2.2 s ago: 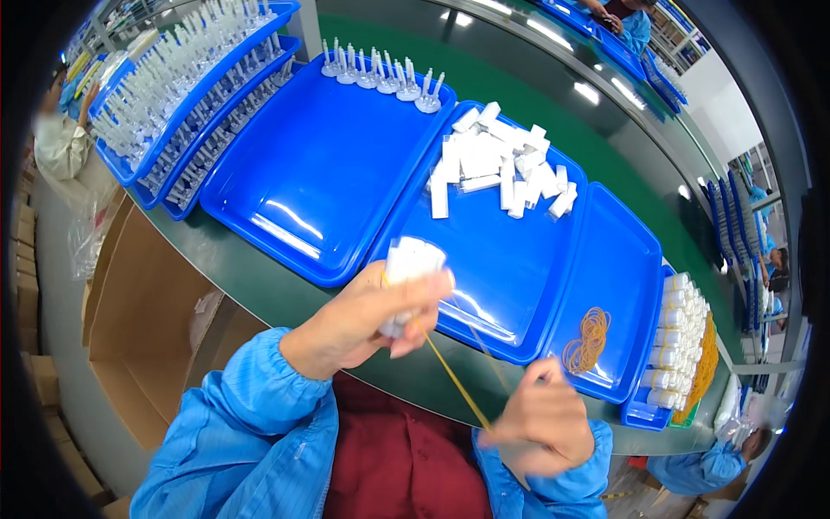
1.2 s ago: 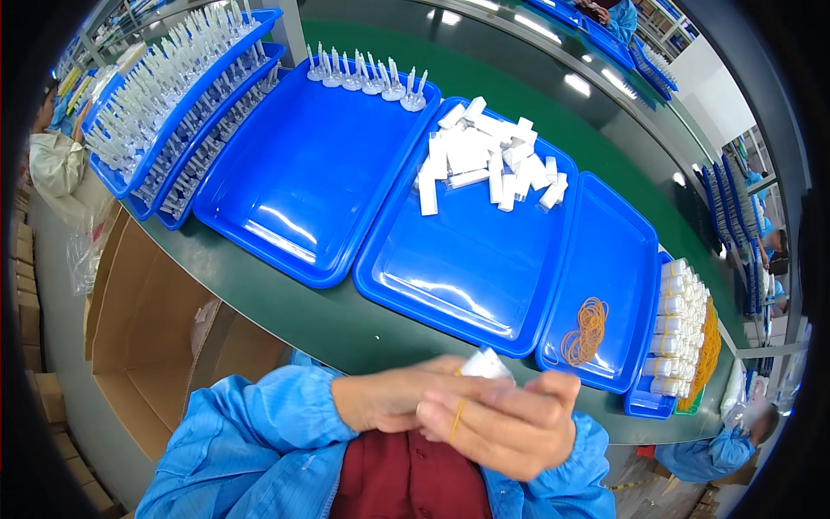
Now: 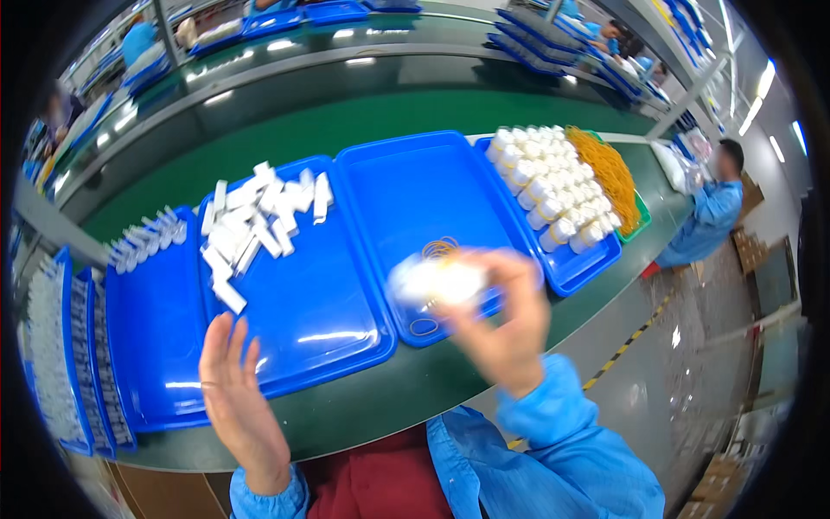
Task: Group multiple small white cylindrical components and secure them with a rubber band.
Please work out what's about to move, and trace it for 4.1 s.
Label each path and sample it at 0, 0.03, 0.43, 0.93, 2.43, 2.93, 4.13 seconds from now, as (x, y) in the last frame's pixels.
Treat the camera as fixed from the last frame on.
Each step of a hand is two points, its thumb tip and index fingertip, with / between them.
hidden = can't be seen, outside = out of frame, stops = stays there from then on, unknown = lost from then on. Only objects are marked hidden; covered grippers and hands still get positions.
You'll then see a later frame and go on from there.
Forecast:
bundle of white plastic components: (438, 282) (495, 253) (587, 249) hidden (572, 262) stops
white pronged base assembly: hidden hidden hidden (160, 228) (249, 427) (279, 421) (250, 418)
yellow rubber band: (438, 284) (494, 255) hidden hidden hidden hidden hidden
white plastic cap: hidden hidden hidden hidden (349, 343) (358, 361) (307, 384)
white plastic cap: hidden hidden hidden hidden (274, 285) (274, 285) (309, 338)
left hand: (205, 374)/(234, 318) (194, 379)/(214, 322) (248, 353)/(242, 320) (181, 250)/(174, 234) (295, 438)/(286, 426) (333, 432)/(330, 417) (316, 429)/(308, 411)
right hand: (452, 313)/(472, 271) (496, 274)/(527, 236) (588, 250)/(601, 238) (529, 233)/(529, 208) (325, 293)/(337, 330) (328, 326)/(358, 343) (295, 333)/(292, 295)

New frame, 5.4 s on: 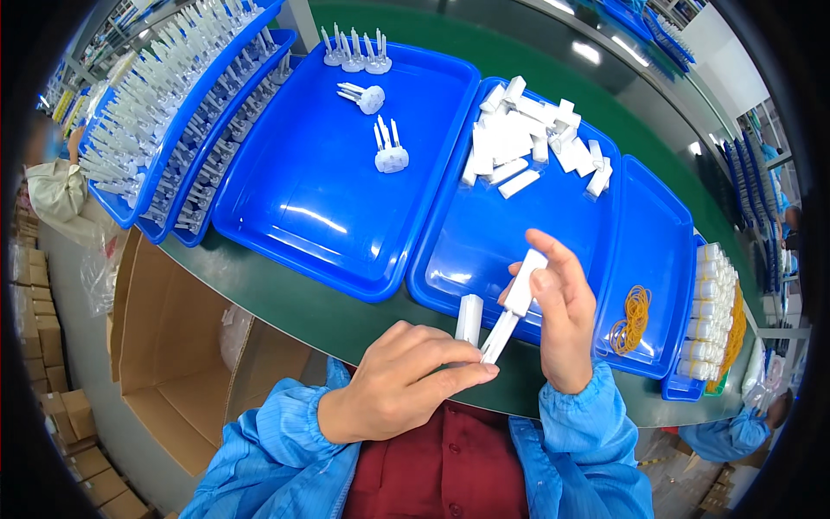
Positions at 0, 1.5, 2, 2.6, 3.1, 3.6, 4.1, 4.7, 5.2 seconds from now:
white pronged base assembly: (477, 340) (451, 299) (482, 335) (497, 336) (491, 363) (478, 362) (473, 351) (484, 341) (530, 300)
yellow rubber band: hidden hidden hidden hidden hidden hidden (643, 308) (667, 324) (596, 312)
white plastic cap: (468, 319) (435, 283) (471, 316) hidden hidden hidden hidden hidden hidden
white plastic cap: (525, 282) (468, 295) (505, 336) hidden hidden hidden hidden hidden hidden
white plastic cap: (517, 183) (518, 240) (540, 284) (526, 336) hidden hidden hidden hidden hidden
left hand: (463, 378)/(487, 371) (441, 340)/(460, 332) (464, 375)/(490, 371) (464, 358)/(472, 326) (518, 377)/(518, 349) (509, 397)/(493, 379) (510, 374)/(495, 362) (526, 372)/(510, 352) (573, 337)/(552, 327)
right hand: (535, 274)/(532, 234) (520, 250)/(524, 218) (548, 269)/(538, 239) (506, 339)/(529, 291) (482, 397)/(511, 327) (587, 357)/(599, 337) (644, 316)/(650, 314) (671, 325)/(674, 327) (608, 318)/(638, 276)

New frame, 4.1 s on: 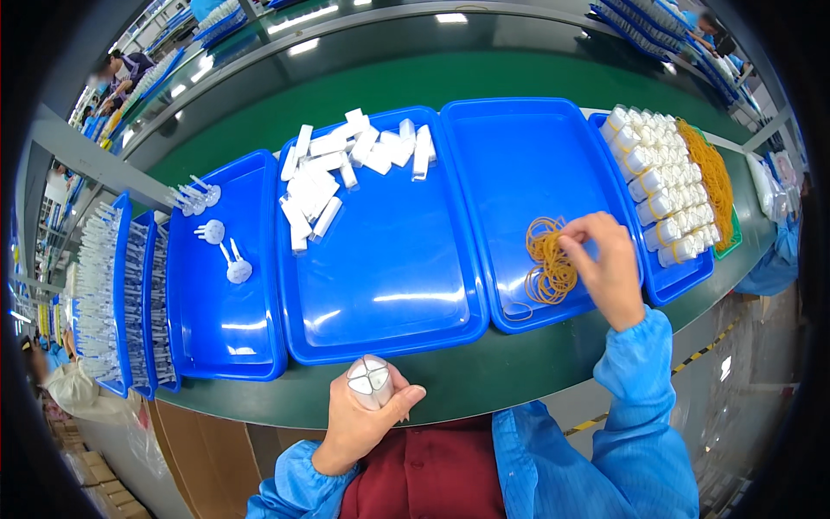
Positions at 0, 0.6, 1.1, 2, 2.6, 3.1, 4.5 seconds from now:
white pronged base assembly: (370, 383) (363, 373) (368, 324) (450, 427) (357, 359) (394, 370) (679, 248)
yellow rubber band: (558, 236) (590, 238) (432, 303) (434, 331) (391, 415) (375, 380) hidden
left hand: (419, 387)/(400, 382) (420, 383)/(399, 370) (425, 337)/(402, 337) (483, 437)/(467, 401) (386, 381)/(405, 357) (420, 369)/(344, 293) (331, 326)/(321, 294)
right hand: (565, 243)/(571, 237) (595, 235)/(602, 235) (442, 303)/(463, 235) (420, 243)/(433, 184) (440, 465)/(412, 447) (396, 414)/(373, 320) (663, 252)/(676, 238)

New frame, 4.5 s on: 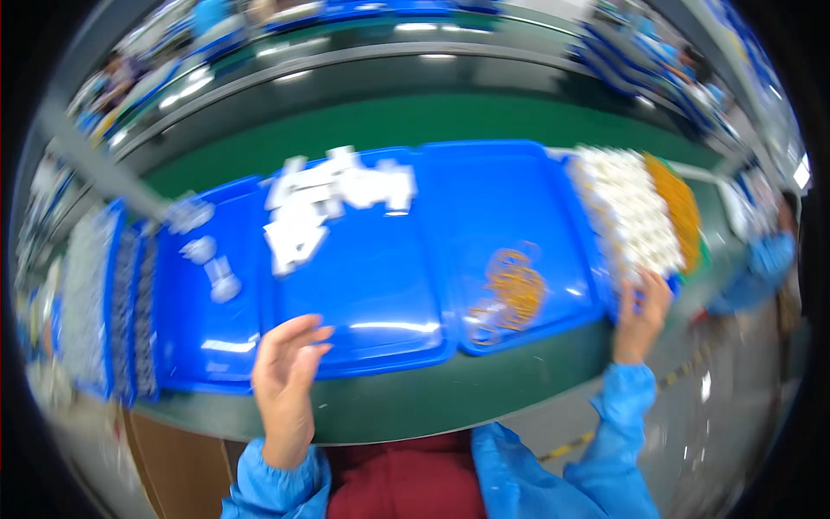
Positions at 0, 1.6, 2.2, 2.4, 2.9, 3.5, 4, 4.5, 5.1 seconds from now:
white pronged base assembly: (223, 283) (219, 342) (358, 402) (368, 400) (331, 368) (354, 383) (353, 384) (331, 358) (331, 354)
white plastic cap: hidden (390, 265) (404, 341) (395, 375) (337, 353) (360, 368) hidden hidden hidden
white plastic cap: hidden (328, 265) (328, 265) (328, 265) (333, 261) (347, 318) (346, 372) hidden hidden
left hand: (313, 347)/(305, 317) (229, 364)/(217, 352) (355, 426)/(343, 403) (366, 423)/(353, 404) (337, 397)/(320, 384) (354, 416)/(354, 397) (353, 407)/(331, 395) (343, 390)/(328, 377) (345, 396)/(344, 373)
right hand: (630, 284)/(642, 270) (398, 278)/(395, 261) (379, 295)/(395, 334) (365, 336)/(392, 352) (356, 263)/(342, 241) (352, 295)/(350, 271) (359, 357)/(355, 314) (385, 193)/(360, 176) (360, 278)/(356, 233)

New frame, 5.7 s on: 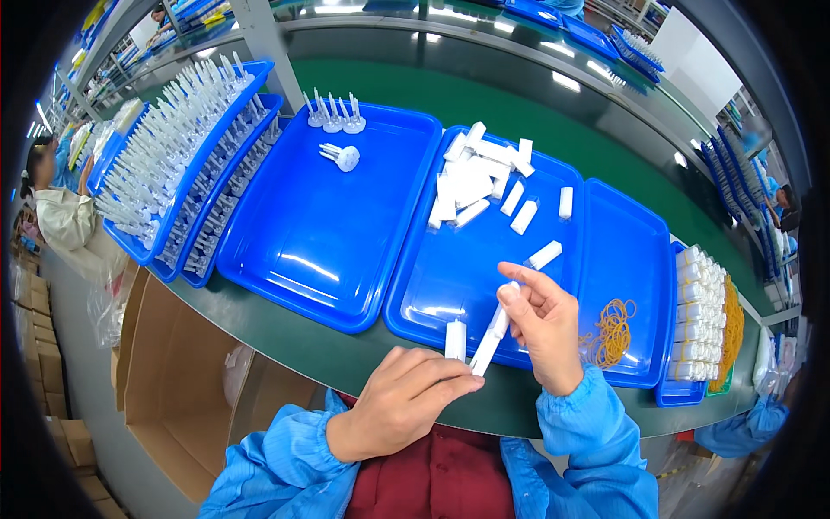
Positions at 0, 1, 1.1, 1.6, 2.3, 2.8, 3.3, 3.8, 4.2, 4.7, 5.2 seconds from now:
white pronged base assembly: (467, 354) (464, 350) (465, 350) (469, 358) (449, 375) (479, 392) (457, 361) (467, 352) (484, 348) (420, 331) (505, 379)
yellow rubber band: hidden hidden hidden hidden hidden hidden (597, 328) (544, 337) (495, 385) (529, 315) (484, 384)
white plastic cap: (501, 318) (481, 348) (483, 349) hidden hidden hidden hidden hidden hidden hidden hidden
white plastic cap: (545, 254) (511, 289) (509, 294) (500, 314) hidden hidden hidden hidden hidden hidden hidden
left hand: (453, 392)/(477, 380) (447, 387)/(470, 376) (447, 389)/(471, 379) (453, 398)/(480, 385) (469, 396)/(475, 358) (503, 416)/(497, 408) (505, 374)/(488, 364) (512, 369)/(496, 354) (504, 363)/(493, 338) (481, 326)/(469, 309) (501, 392)/(526, 313)
right hand: (501, 289)/(502, 267) (519, 274)/(512, 248) (519, 275)/(508, 253) (501, 308)/(502, 276) (456, 388)/(458, 338) (491, 419)/(508, 367) (597, 341)/(600, 338) (580, 332)/(587, 295) (469, 411)/(506, 305) (643, 289)/(606, 247) (485, 404)/(518, 331)

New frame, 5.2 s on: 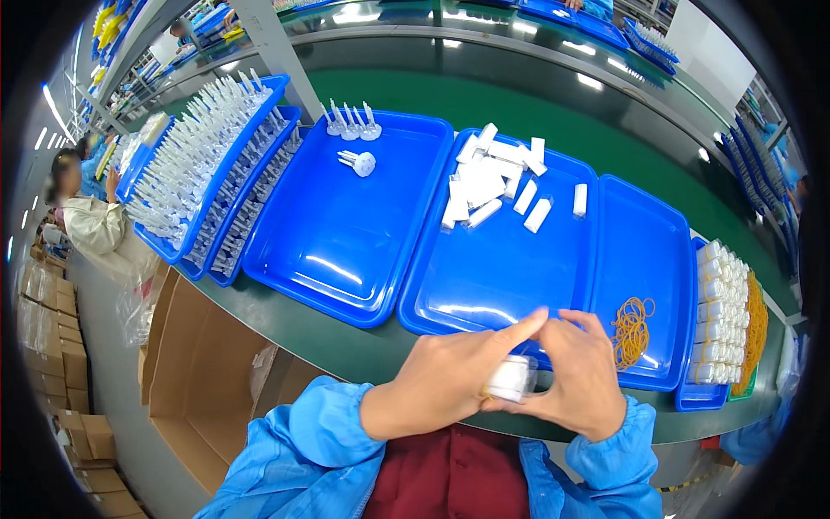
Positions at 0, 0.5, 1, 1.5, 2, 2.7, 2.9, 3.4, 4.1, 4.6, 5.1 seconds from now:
white pronged base assembly: (511, 378) (439, 332) (493, 382) (728, 409) (722, 388) hidden hidden hidden hidden hidden hidden
white pronged base assembly: (359, 162) (359, 162) (359, 162) (359, 162) (359, 162) (367, 179) (360, 219) (367, 230) (500, 389) (507, 382) (464, 334)
yellow rubber band: (490, 381) (502, 344) (476, 376) hidden hidden hidden hidden hidden hidden hidden hidden
white plastic cap: (537, 215) (537, 215) (537, 215) (537, 215) (537, 215) (537, 215) (538, 219) (539, 246) (564, 348) (514, 387) (479, 320)
white plastic cap: (580, 199) (580, 199) (580, 199) (580, 199) (580, 199) (580, 199) (580, 199) (580, 199) (580, 199) (580, 199) (552, 207)
left hand: (509, 391)/(532, 310) (479, 343)/(483, 296) (512, 400)/(506, 300) (513, 386)/(538, 327) (467, 335)/(477, 286) (368, 178)/(363, 169) (360, 232)/(355, 224) (360, 257)/(351, 238) (485, 406)/(487, 381) (493, 400)/(494, 385) (454, 359)/(445, 336)
right hand: (491, 402)/(525, 329) (525, 415)/(516, 305) (484, 403)/(498, 362) (731, 410)/(744, 408) (724, 390)/(738, 381) (597, 247)/(589, 233) (559, 223)/(544, 212) (547, 266)/(549, 239) (580, 296)/(566, 326) (512, 355)/(524, 366) (554, 226)/(565, 212)

